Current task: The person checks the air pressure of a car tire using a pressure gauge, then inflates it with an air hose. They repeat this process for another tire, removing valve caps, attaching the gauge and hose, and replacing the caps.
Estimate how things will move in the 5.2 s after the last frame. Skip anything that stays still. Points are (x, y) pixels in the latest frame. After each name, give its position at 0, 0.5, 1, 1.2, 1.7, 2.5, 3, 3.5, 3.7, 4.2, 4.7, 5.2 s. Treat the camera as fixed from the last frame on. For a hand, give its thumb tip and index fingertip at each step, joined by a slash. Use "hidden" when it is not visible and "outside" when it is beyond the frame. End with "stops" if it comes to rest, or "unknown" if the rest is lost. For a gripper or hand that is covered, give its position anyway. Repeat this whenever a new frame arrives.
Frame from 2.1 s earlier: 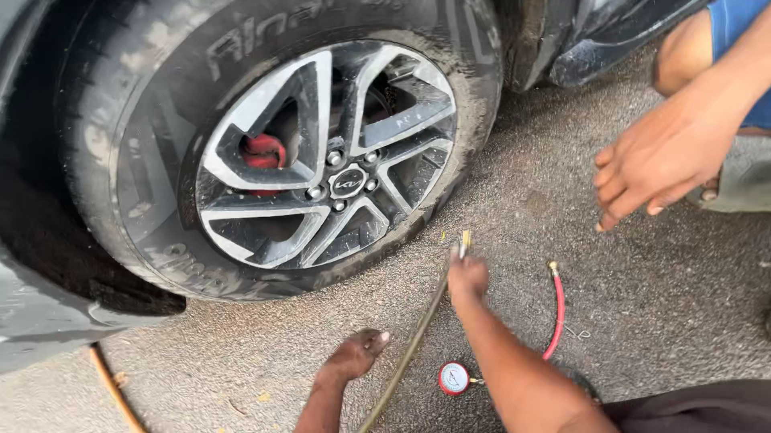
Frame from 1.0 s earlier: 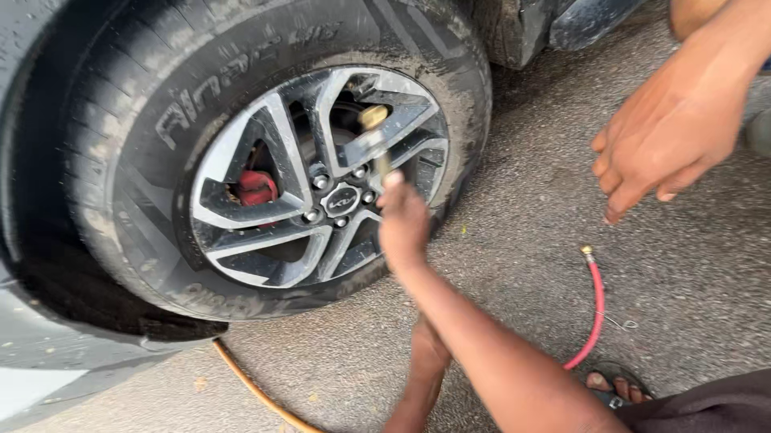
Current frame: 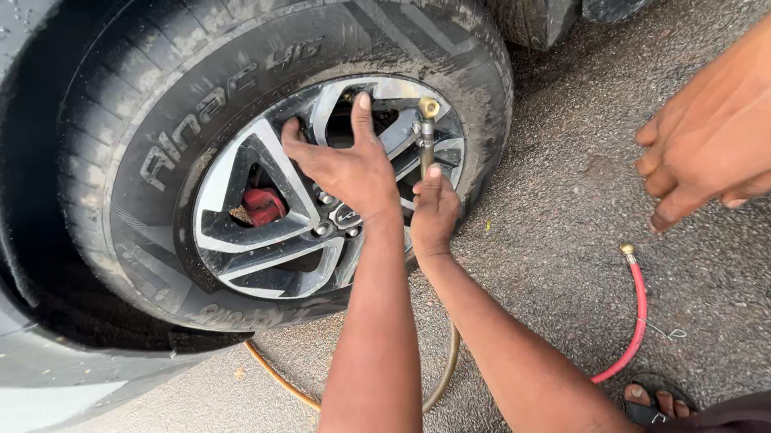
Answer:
air hose with brass chuck: (454, 346) (450, 335) (434, 333) (432, 334) (425, 326) (456, 315) (459, 325) (402, 311) (397, 339) (382, 310) (432, 305) (446, 391)
left hand: (359, 99)/(292, 122) (355, 96)/(291, 118) (376, 114)/(293, 127) (378, 114)/(293, 128) (351, 102)/(287, 125) (348, 103)/(283, 125) (367, 157)/(286, 145) (409, 331)/(426, 325) (389, 341)/(434, 353) (393, 328)/(401, 326) (433, 373)/(436, 377) outside
right hand: (434, 171)/(415, 193) (427, 172)/(408, 197) (386, 164)/(360, 183) (381, 165)/(357, 188) (391, 168)/(378, 197) (434, 139)/(450, 134) (430, 145)/(443, 135) (398, 160)/(364, 176) (410, 150)/(371, 173) (381, 180)/(388, 178) (418, 173)/(408, 119) (520, 140)/(456, 115)

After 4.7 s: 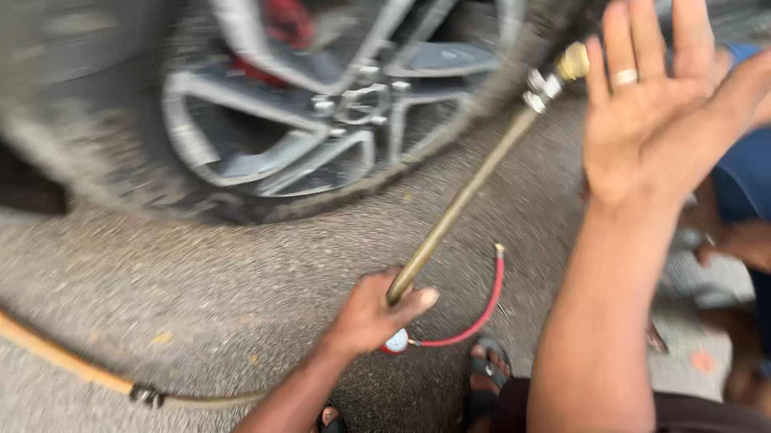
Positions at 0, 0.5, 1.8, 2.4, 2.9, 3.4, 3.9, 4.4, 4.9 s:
air hose with brass chuck: (440, 231) (509, 298) (480, 297) (385, 184) (316, 250) (329, 257) (252, 341) (355, 238) (356, 232)
left hand: (432, 295)/(406, 306) (489, 365)/(492, 351) (445, 317)/(491, 328) (383, 205)/(361, 196) (381, 139)/(360, 144) (382, 136)/(363, 144) (433, 68)/(428, 89) (436, 66)/(412, 82) (432, 63)/(408, 79)
right hand: (745, 66)/(665, 27) (609, 112)/(544, 68) (560, 96)/(514, 84) (480, 61)/(467, 68) (489, 11)/(482, 15) (483, 5)/(483, 35) (485, 4)/(479, 15) (489, 0)/(471, 17) (475, 0)/(469, 17)

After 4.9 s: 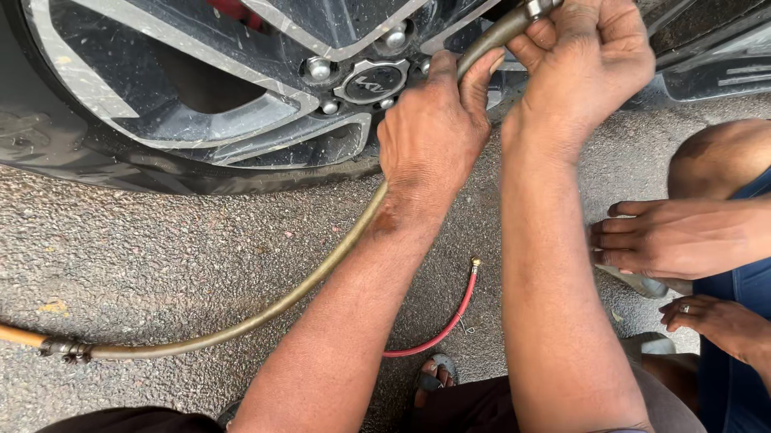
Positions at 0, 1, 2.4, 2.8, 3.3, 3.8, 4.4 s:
air hose with brass chuck: (337, 255) (322, 317) (487, 44) (432, 286) (432, 266) (249, 432) outside
left hand: (496, 60)/(450, 68) (488, 33)/(455, 48) (501, 59)/(455, 81) (616, 13)/outside (530, 16)/outside (533, 2)/outside outside
right hand: outside/(566, 7) outside/(539, 7) outside outside/(535, 17) outside/(524, 19) outside outside

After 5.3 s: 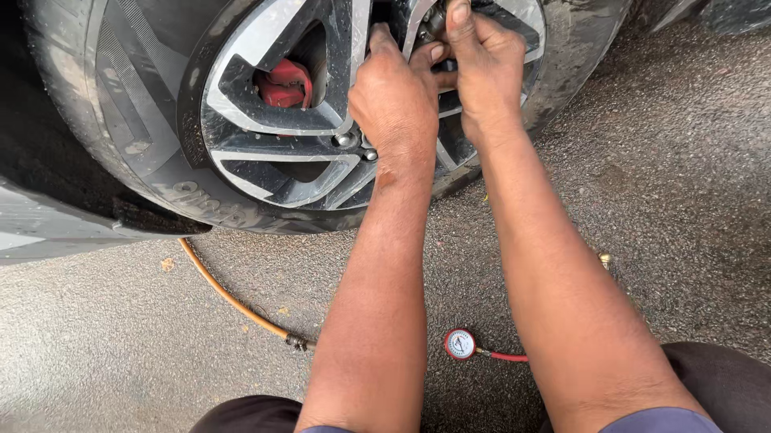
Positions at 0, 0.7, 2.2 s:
air hose with brass chuck: (298, 343) (306, 340) (355, 314)
left hand: (432, 46)/(381, 32) (430, 52)/(389, 53) (382, 272)/(369, 232)
right hand: (459, 12)/(436, 37) (450, 26)/(441, 39) (474, 31)/(458, 53)

